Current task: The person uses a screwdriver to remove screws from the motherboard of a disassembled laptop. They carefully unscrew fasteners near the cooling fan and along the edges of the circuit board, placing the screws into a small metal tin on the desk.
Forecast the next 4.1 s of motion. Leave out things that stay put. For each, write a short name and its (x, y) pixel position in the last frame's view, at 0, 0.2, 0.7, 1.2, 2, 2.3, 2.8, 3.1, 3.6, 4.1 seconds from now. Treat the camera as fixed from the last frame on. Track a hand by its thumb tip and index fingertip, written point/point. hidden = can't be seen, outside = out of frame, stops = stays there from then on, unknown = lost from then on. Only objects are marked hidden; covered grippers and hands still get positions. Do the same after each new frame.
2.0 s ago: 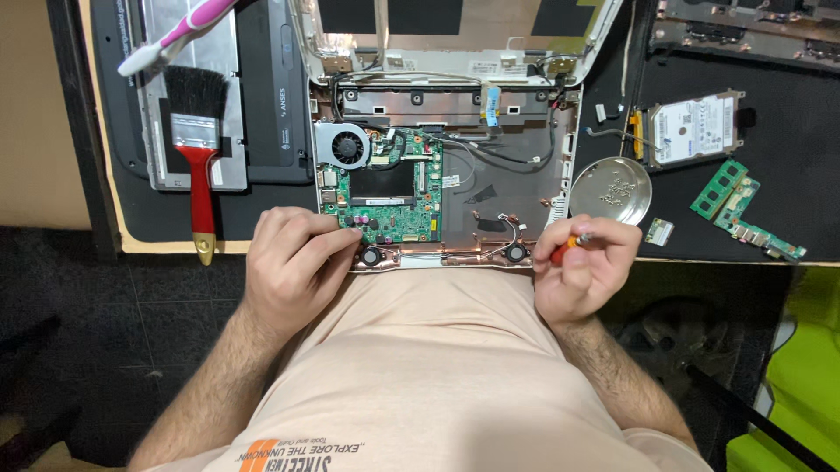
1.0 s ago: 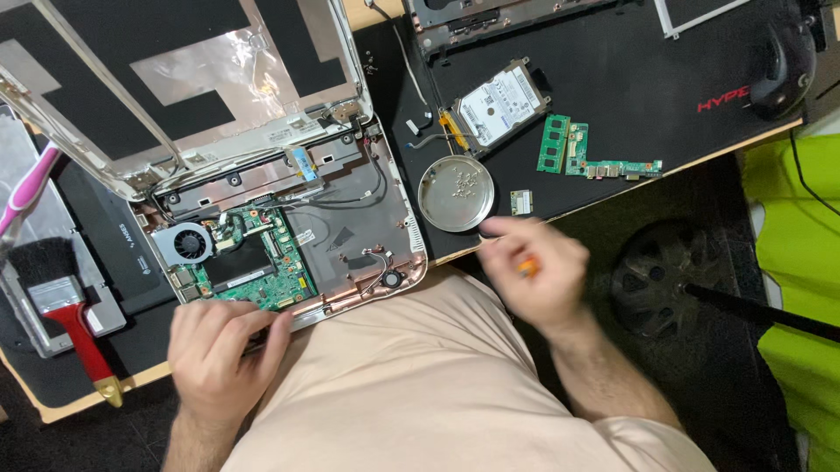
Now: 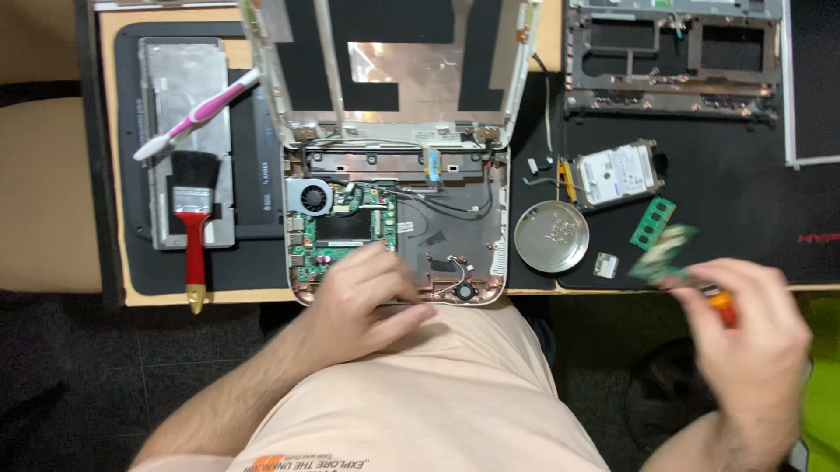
orange screwdriver: (718, 302) (554, 326) (551, 283) (544, 290) (500, 306) (492, 315) (489, 316) (489, 315) (495, 304) (488, 300)
L-shaped green port circuit board: (667, 266) (501, 312) (471, 248) (485, 230) (497, 220) stops
left hand: (437, 312)/(410, 303) (467, 300)/(489, 252) (447, 283)/(457, 275) (472, 268)/(474, 257) (484, 256)/(489, 243) (478, 255)/(485, 237) (477, 259)/(484, 233) (477, 256)/(485, 237) (440, 264)/(446, 234) (438, 259)/(442, 253)
right hand: (681, 284)/(695, 272) (546, 322)/(533, 299) (524, 270)/(524, 255) (514, 272)/(516, 262) (470, 297)/(477, 290) (470, 302)/(475, 302) (468, 306)/(474, 304) (468, 308)/(473, 305) (473, 294)/(466, 288) (478, 292)/(461, 287)

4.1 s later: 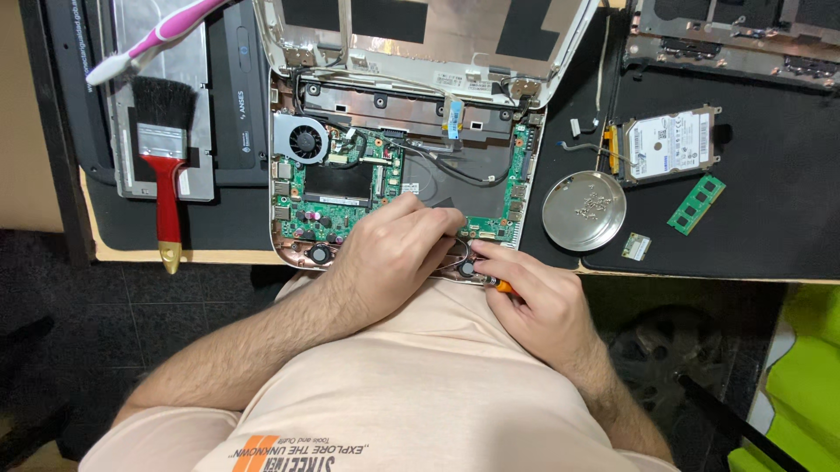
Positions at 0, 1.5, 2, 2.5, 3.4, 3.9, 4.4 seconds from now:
orange screwdriver: (503, 286) (699, 227) (687, 221) (677, 220) (700, 213) (690, 99) (614, 59)
L-shaped green port circuit board: (517, 194) (522, 133) stops
left hand: (449, 234)/(455, 229) (484, 233)/(498, 215) (485, 231)/(499, 215) (483, 232)/(494, 221) (485, 233)/(498, 215) (523, 221)/(532, 184) (514, 229)/(532, 163)
right hand: (492, 275)/(474, 269) (688, 219)/(784, 225) (671, 210)/(737, 216) (656, 209)/(734, 213) (690, 203)/(759, 204) (668, 99)/(762, 48) (583, 92)/(655, 6)

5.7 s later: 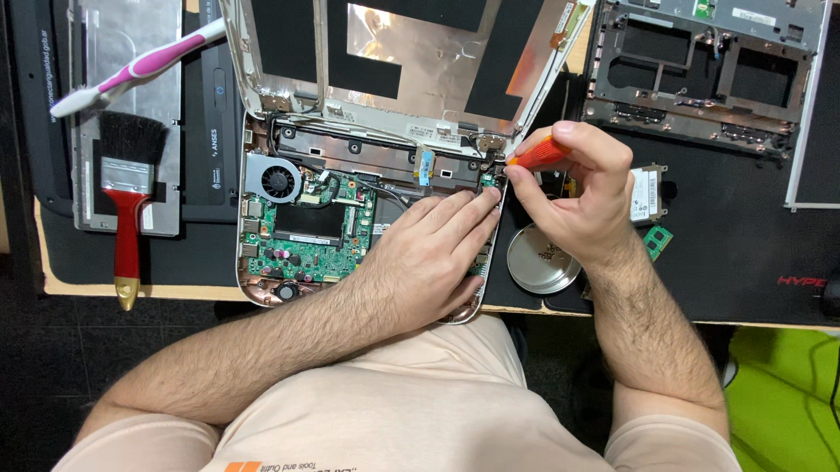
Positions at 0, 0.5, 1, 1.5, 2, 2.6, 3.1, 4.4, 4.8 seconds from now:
orange screwdriver: (535, 156) (532, 159) (531, 168) (524, 171) (527, 178) (533, 167) (519, 170) (528, 184) (531, 168)
right hand: (514, 168)/(566, 132) (510, 168)/(555, 137) (509, 175)/(558, 158) (507, 173)/(534, 158) (497, 181)/(537, 167) (521, 165)/(561, 150) (504, 173)/(529, 147) (510, 178)/(554, 169) (512, 168)/(552, 154)

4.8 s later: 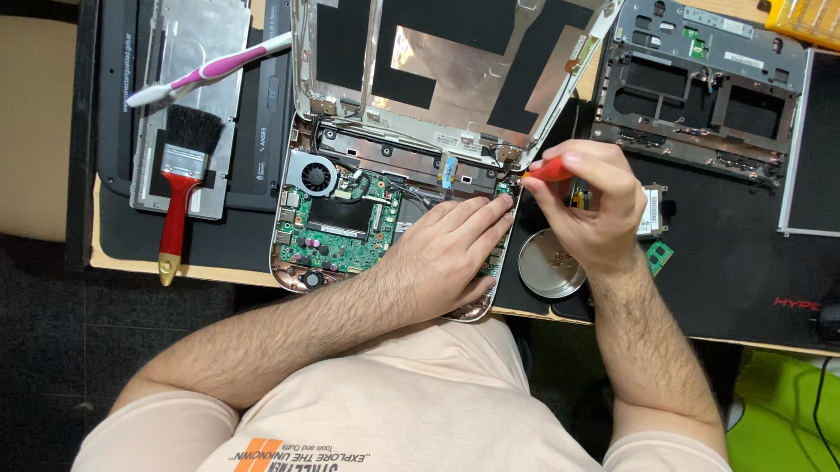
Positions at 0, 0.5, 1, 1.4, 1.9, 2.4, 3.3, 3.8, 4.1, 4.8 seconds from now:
right hand: (528, 172)/(566, 158) (512, 190)/(550, 173) (526, 175)/(565, 166) (526, 173)/(558, 163) (519, 180)/(551, 171) (529, 182)/(564, 175) (519, 180)/(537, 160) (521, 184)/(554, 173) (517, 181)/(554, 166) (521, 178)/(558, 167)

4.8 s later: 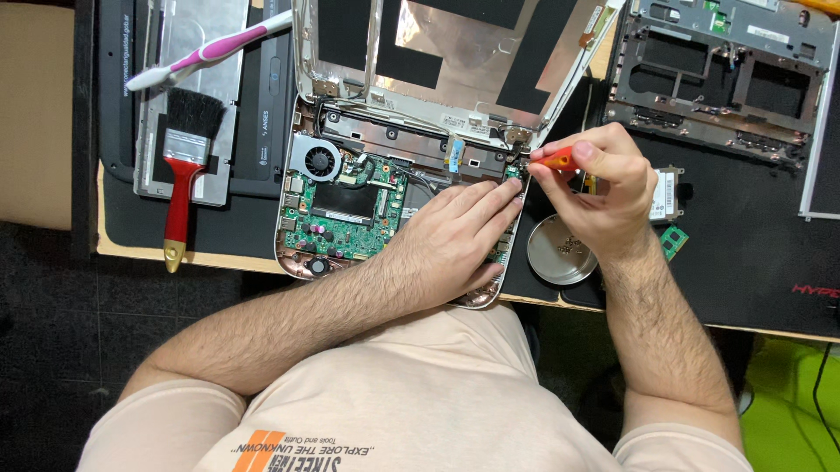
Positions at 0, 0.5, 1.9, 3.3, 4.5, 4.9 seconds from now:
orange screwdriver: (553, 160) (557, 158) (578, 157) (576, 163) (649, 253) (634, 249)
left hand: (498, 265)/(518, 200) (499, 265)/(520, 201) (463, 260)/(462, 241) stops
right hand: (531, 159)/(570, 146) (531, 159)/(569, 147) (553, 153)/(594, 126) (550, 156)/(589, 134) (629, 249)/(701, 251) (611, 241)/(663, 243)

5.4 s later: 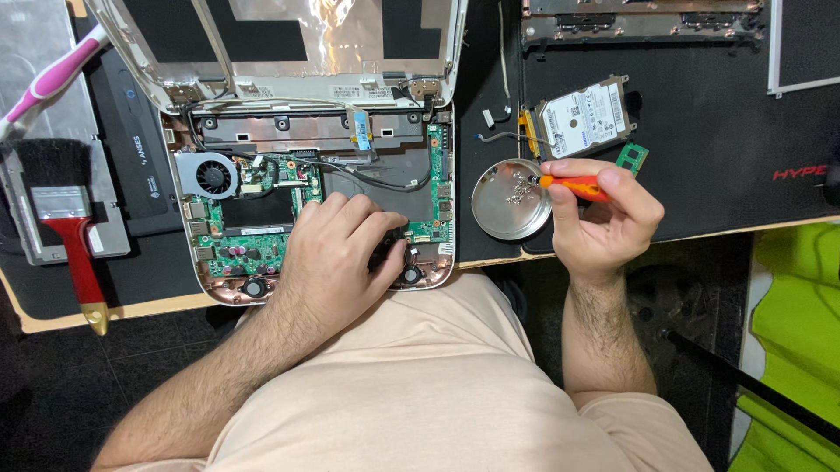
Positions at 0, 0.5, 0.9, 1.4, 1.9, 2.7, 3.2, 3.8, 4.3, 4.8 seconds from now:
orange screwdriver: (575, 186) (575, 184) (584, 193) (465, 218) (455, 215) (445, 253) (438, 260) (441, 262) (439, 257) (439, 255)
right hand: (549, 184)/(601, 174) (550, 182)/(601, 169) (563, 196)/(626, 180) (456, 219)/(494, 193) (438, 218)/(482, 180) (430, 256)/(476, 252) (426, 264)/(464, 268) (429, 266)/(468, 274) (429, 262)/(463, 265) (429, 259)/(464, 259)

